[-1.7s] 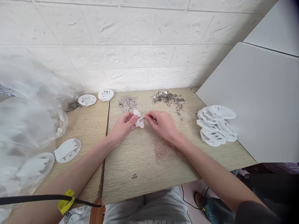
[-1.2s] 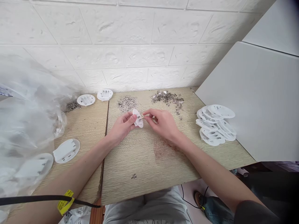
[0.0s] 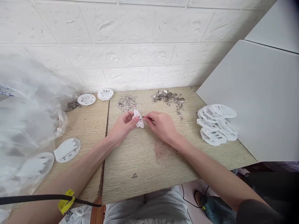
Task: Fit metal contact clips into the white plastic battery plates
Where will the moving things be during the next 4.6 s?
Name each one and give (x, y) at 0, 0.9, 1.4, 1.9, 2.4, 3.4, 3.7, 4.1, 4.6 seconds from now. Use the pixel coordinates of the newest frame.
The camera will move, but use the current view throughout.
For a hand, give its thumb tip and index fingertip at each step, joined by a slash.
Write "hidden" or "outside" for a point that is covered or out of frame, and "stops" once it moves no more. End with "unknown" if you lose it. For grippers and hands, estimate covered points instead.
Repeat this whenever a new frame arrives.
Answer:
white plastic battery plate: (139, 119) (139, 119) (138, 118) (139, 118) (140, 119) (136, 115) (136, 115) (136, 118) (130, 123)
thin wooden stick: (146, 118) (144, 119) (145, 118) (144, 117) (145, 118) (146, 114) (145, 111) (147, 116) (133, 112)
left hand: (139, 116)/(140, 115) (141, 119)/(140, 115) (137, 114)/(140, 116) (140, 115)/(140, 115) (143, 116)/(141, 116) (134, 110)/(139, 109) (134, 111)/(137, 108) (135, 115)/(136, 111) (128, 117)/(134, 115)
right hand: (146, 118)/(146, 122) (144, 119)/(143, 122) (145, 118)/(143, 121) (145, 119)/(146, 122) (146, 119)/(146, 123) (148, 117)/(144, 116) (148, 113)/(148, 113) (150, 109)/(149, 114) (152, 86)/(147, 104)

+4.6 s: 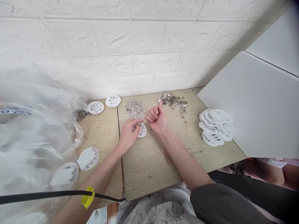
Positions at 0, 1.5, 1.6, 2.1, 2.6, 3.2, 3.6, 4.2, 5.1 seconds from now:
thin wooden stick: (145, 121) (140, 125) (140, 125) hidden hidden hidden hidden hidden hidden
left hand: (139, 125)/(144, 122) (138, 121)/(141, 128) (138, 121)/(141, 127) (136, 121)/(139, 129) stops
right hand: (162, 98)/(158, 113) (152, 102)/(146, 121) (152, 101)/(146, 121) (149, 102)/(145, 120) (148, 101)/(145, 120) (145, 105)/(143, 123) (152, 100)/(147, 119) (146, 102)/(144, 121) (147, 101)/(146, 119)

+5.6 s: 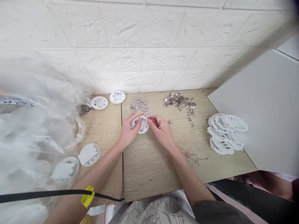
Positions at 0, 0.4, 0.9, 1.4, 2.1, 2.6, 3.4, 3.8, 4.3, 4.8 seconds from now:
white plastic battery plate: (141, 124) (146, 126) (148, 132) (146, 141) (145, 142) (142, 146) (144, 134) (142, 130) (142, 129) (143, 123)
thin wooden stick: (152, 120) (162, 140) (163, 130) (154, 128) (153, 129) (154, 132) (155, 137) (159, 121) (149, 114) (155, 113)
left hand: (141, 120)/(144, 114) (146, 126)/(147, 123) (149, 128)/(150, 125) (144, 133)/(145, 135) (143, 135)/(143, 136) (143, 137)/(144, 137) (147, 134)/(150, 134) (146, 131)/(146, 129) (146, 129)/(145, 119) (144, 126)/(140, 113)
right hand: (148, 118)/(148, 120) (153, 130)/(149, 128) (153, 127)/(152, 124) (149, 136)/(147, 135) (149, 135)/(147, 136) (147, 139)/(146, 140) (154, 138)/(151, 133) (156, 122)/(154, 118) (148, 115)/(147, 117) (152, 113)/(150, 114)

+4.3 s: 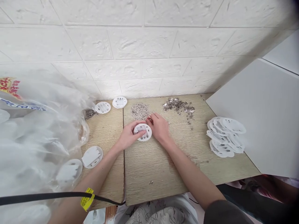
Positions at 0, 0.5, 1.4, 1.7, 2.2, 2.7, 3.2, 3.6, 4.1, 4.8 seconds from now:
white plastic battery plate: (143, 132) (144, 126) (143, 129) (143, 129) (144, 129) (143, 128) (144, 129) (142, 128) (138, 126) (139, 126)
thin wooden stick: (150, 118) (155, 117) (152, 120) (151, 121) (151, 121) (152, 121) (153, 120) (149, 123) (161, 125) (157, 127)
left hand: (146, 131)/(145, 123) (144, 129)/(141, 117) (141, 124)/(144, 120) (141, 123)/(144, 120) (145, 132)/(146, 120) (144, 128)/(143, 122) (144, 127)/(144, 123) (142, 124)/(144, 123) (134, 117)/(139, 121) (136, 118)/(140, 124)
right hand: (148, 119)/(148, 120) (152, 117)/(151, 117) (146, 122)/(144, 122) (145, 123)/(144, 122) (146, 121)/(148, 125) (147, 121)/(146, 125) (146, 122)/(149, 127) (147, 122)/(145, 124) (159, 127)/(157, 129) (155, 128)/(153, 130)

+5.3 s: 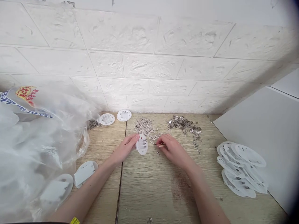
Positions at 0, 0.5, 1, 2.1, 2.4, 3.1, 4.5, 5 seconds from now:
white plastic battery plate: (142, 144) (142, 145) (142, 145) (145, 149) (144, 147) (140, 150) (143, 146) (146, 145)
thin wooden stick: (161, 146) (159, 147) (156, 143) (154, 141) (157, 141) (156, 143) (159, 138) (160, 138)
left hand: (139, 135)/(143, 141) (140, 136)/(145, 140) (141, 137)/(146, 141) (147, 144)/(150, 143) (143, 140)/(148, 139) (144, 142)/(144, 143) (146, 149)/(145, 136) (148, 154)/(150, 135)
right hand: (161, 145)/(158, 147) (156, 143)/(150, 142) (151, 142)/(149, 144) (150, 143)/(156, 150) (150, 142)/(155, 148) (147, 143)/(148, 146) (152, 141)/(154, 145) (154, 141)/(156, 145)

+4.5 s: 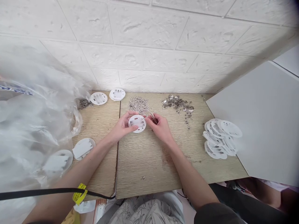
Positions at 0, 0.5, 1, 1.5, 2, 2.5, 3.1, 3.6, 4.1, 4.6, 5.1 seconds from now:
white plastic battery plate: (137, 124) (140, 123) (142, 124) (135, 122) (133, 118) (133, 118) (133, 119) (125, 116) (131, 122) (134, 126) (138, 129)
thin wooden stick: (153, 116) (154, 116) (153, 116) (149, 122) (133, 140) (131, 144) (130, 145) (154, 124) (153, 119) (153, 119) (155, 119)
thin metal rod tool: (151, 118) (153, 118) (154, 117) (149, 124) hidden hidden (129, 147) (157, 122) (159, 118) (159, 116) (161, 115)
small metal contact clip: hidden hidden hidden hidden (128, 147) (128, 147) (135, 135) (141, 123) (141, 122) (143, 124) (146, 127)
left hand: (140, 126)/(139, 114) (141, 130)/(144, 113) (144, 133)/(146, 114) (138, 125)/(136, 117) (134, 118)/(133, 113) (134, 118)/(133, 113) (134, 118)/(132, 113) (131, 114)/(132, 117) (139, 123)/(137, 130) (141, 124)/(139, 132) (142, 126)/(141, 132)
right hand: (146, 118)/(148, 122) (147, 119)/(150, 123) (147, 119)/(150, 123) (142, 121)/(144, 123) (129, 144)/(130, 140) (129, 146)/(128, 146) (127, 148)/(127, 148) (142, 124)/(140, 124) (142, 122)/(142, 119) (142, 123)/(144, 122) (145, 126)/(147, 125)

